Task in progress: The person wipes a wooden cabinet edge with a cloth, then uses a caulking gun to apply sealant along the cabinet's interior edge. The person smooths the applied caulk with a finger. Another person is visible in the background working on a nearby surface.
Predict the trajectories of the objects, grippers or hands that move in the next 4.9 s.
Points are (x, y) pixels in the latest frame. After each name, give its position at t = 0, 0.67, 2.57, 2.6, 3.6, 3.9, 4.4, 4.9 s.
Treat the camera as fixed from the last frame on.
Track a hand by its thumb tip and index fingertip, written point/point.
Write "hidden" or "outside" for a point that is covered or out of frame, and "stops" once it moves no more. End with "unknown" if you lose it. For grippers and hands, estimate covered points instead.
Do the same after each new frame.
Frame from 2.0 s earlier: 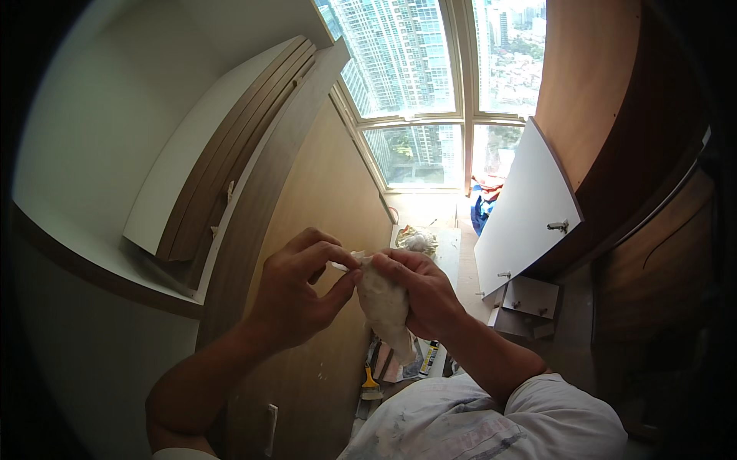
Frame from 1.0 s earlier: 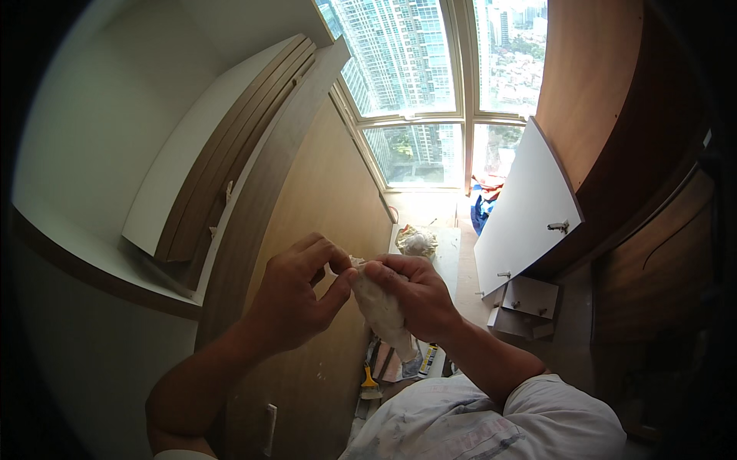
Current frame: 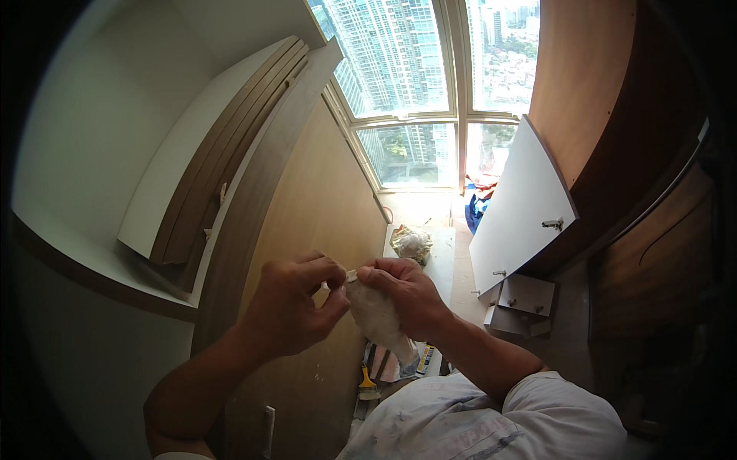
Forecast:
off-white cloth rag: (374, 313) (377, 314) (338, 174) (334, 171) (283, 134) (279, 134) (268, 157) (325, 88)
left hand: (343, 290)/(338, 287) (366, 289)/(351, 277) (320, 262)/(307, 239) (320, 263)/(307, 240) (328, 279)/(317, 249) (327, 279)/(317, 250) (330, 277)/(320, 258) (337, 281)/(328, 266)
right hand: (363, 266)/(354, 283) (368, 268)/(353, 277) (332, 143)/(334, 144) (326, 138)/(329, 141) (289, 138)/(282, 122) (285, 143)/(278, 129) (269, 150)/(272, 142) (318, 66)/(324, 67)

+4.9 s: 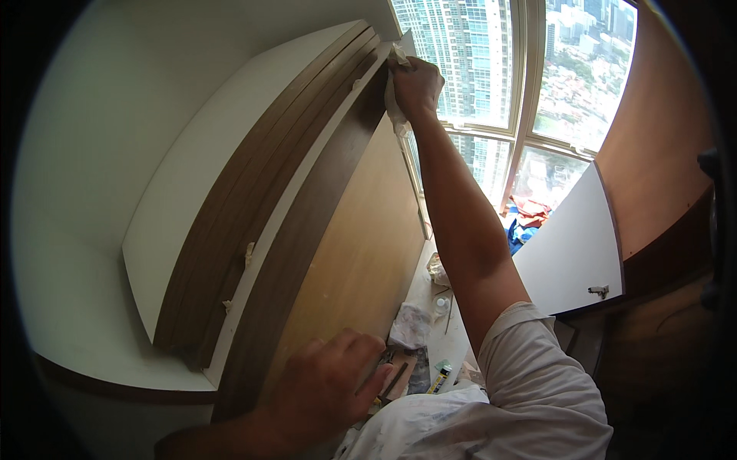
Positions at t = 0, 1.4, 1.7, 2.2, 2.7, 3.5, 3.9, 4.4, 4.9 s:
off-white cloth rag: (394, 94) (377, 167) (383, 152) (383, 155) (381, 161) (388, 140) (384, 163) (378, 163) (382, 158)
right hand: (389, 65)/(395, 67) (376, 130)/(382, 131) (383, 114)/(389, 116) (382, 114)/(390, 119) (380, 124)/(386, 126) (386, 105)/(392, 107) (379, 125)/(385, 124) stops

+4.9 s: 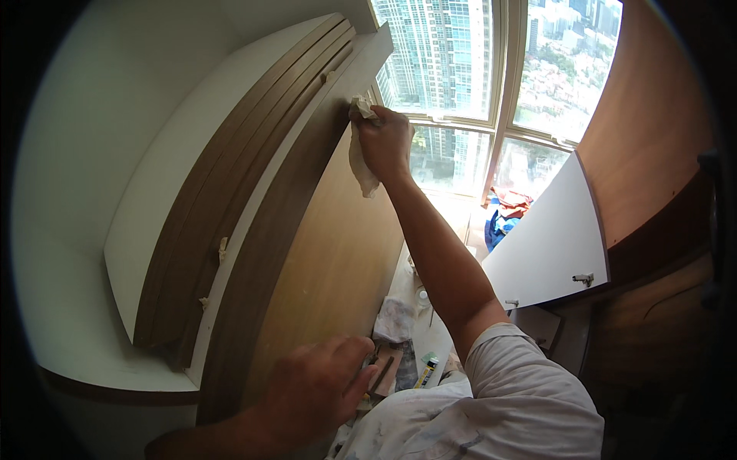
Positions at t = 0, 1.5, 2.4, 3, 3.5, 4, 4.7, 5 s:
off-white cloth rag: (358, 151) (362, 132) (355, 148) (346, 165) (356, 137) (366, 124) (355, 156) (353, 169)
right hand: (353, 114)/(362, 114) (359, 99)/(368, 100) (352, 112)/(359, 111) (347, 116)/(356, 117) (352, 100)/(359, 102) (361, 92)/(367, 94) (352, 116)/(360, 122) (348, 123)/(357, 123)

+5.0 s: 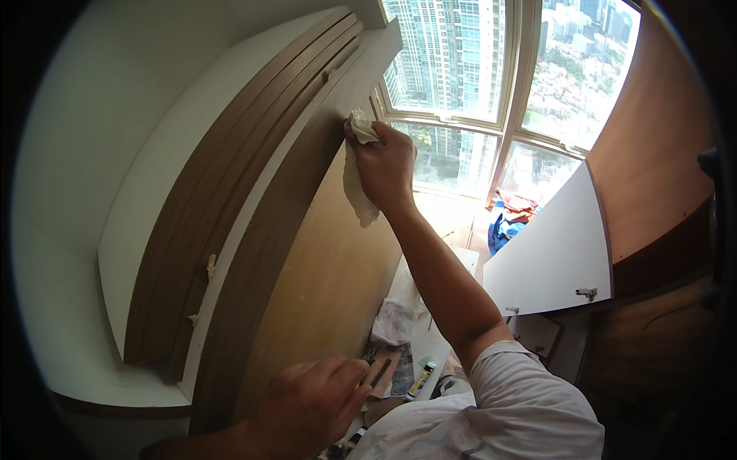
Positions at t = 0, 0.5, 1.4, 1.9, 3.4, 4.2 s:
off-white cloth rag: (355, 174) (355, 167) (355, 161) (356, 166) (355, 174) (359, 139)
right hand: (351, 124)/(361, 124) (351, 119)/(361, 122) (349, 116)/(360, 123) (351, 114)/(361, 120) (351, 123)/(356, 124) (364, 99)/(370, 103)

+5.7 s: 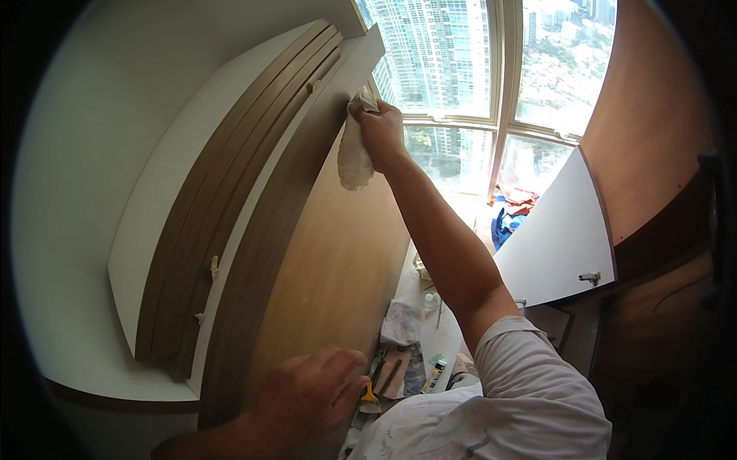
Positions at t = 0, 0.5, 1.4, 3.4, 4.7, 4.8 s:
off-white cloth rag: (354, 146) (362, 148) (359, 123) (358, 125) (368, 140) (367, 140)
left hand: (366, 383)/(361, 366) (366, 383)/(360, 366) (364, 380)/(356, 360) (356, 371)/(351, 352) stops
right hand: (352, 104)/(354, 106) (352, 106)/(353, 109) (362, 86)/(362, 90) (360, 87)/(366, 91) (361, 93)/(358, 100) (362, 94)/(357, 101)

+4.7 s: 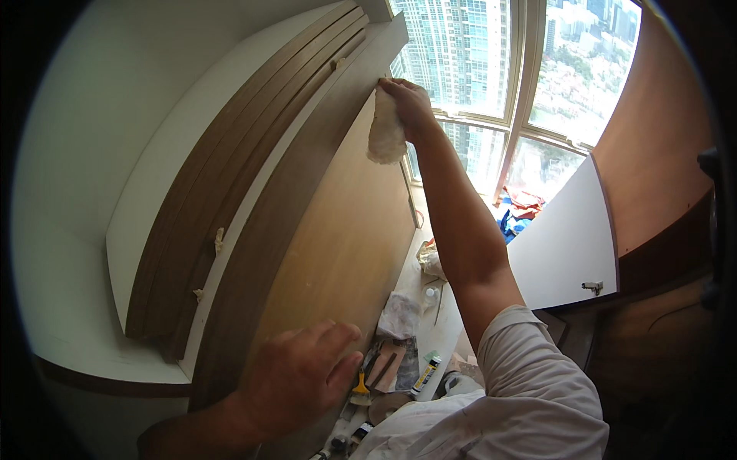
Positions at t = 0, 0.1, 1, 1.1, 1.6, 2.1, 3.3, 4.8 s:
off-white cloth rag: (385, 127) (384, 126) (388, 128) (389, 133) (394, 135) (369, 145) (359, 141) (420, 366)
left hand: (357, 359)/(354, 341) (357, 360)/(354, 341) (359, 360)/(355, 339) (358, 360)/(355, 339) (359, 360)/(358, 340) (366, 364)/(362, 345) (361, 367)/(357, 346) (372, 376)/(362, 373)
right hand: (382, 78)/(379, 86) (383, 80)/(377, 86) (393, 83)/(388, 92) (398, 85)/(392, 96) (394, 87)/(393, 90) (368, 99)/(369, 103) (368, 94)/(372, 98) (409, 317)/(409, 315)

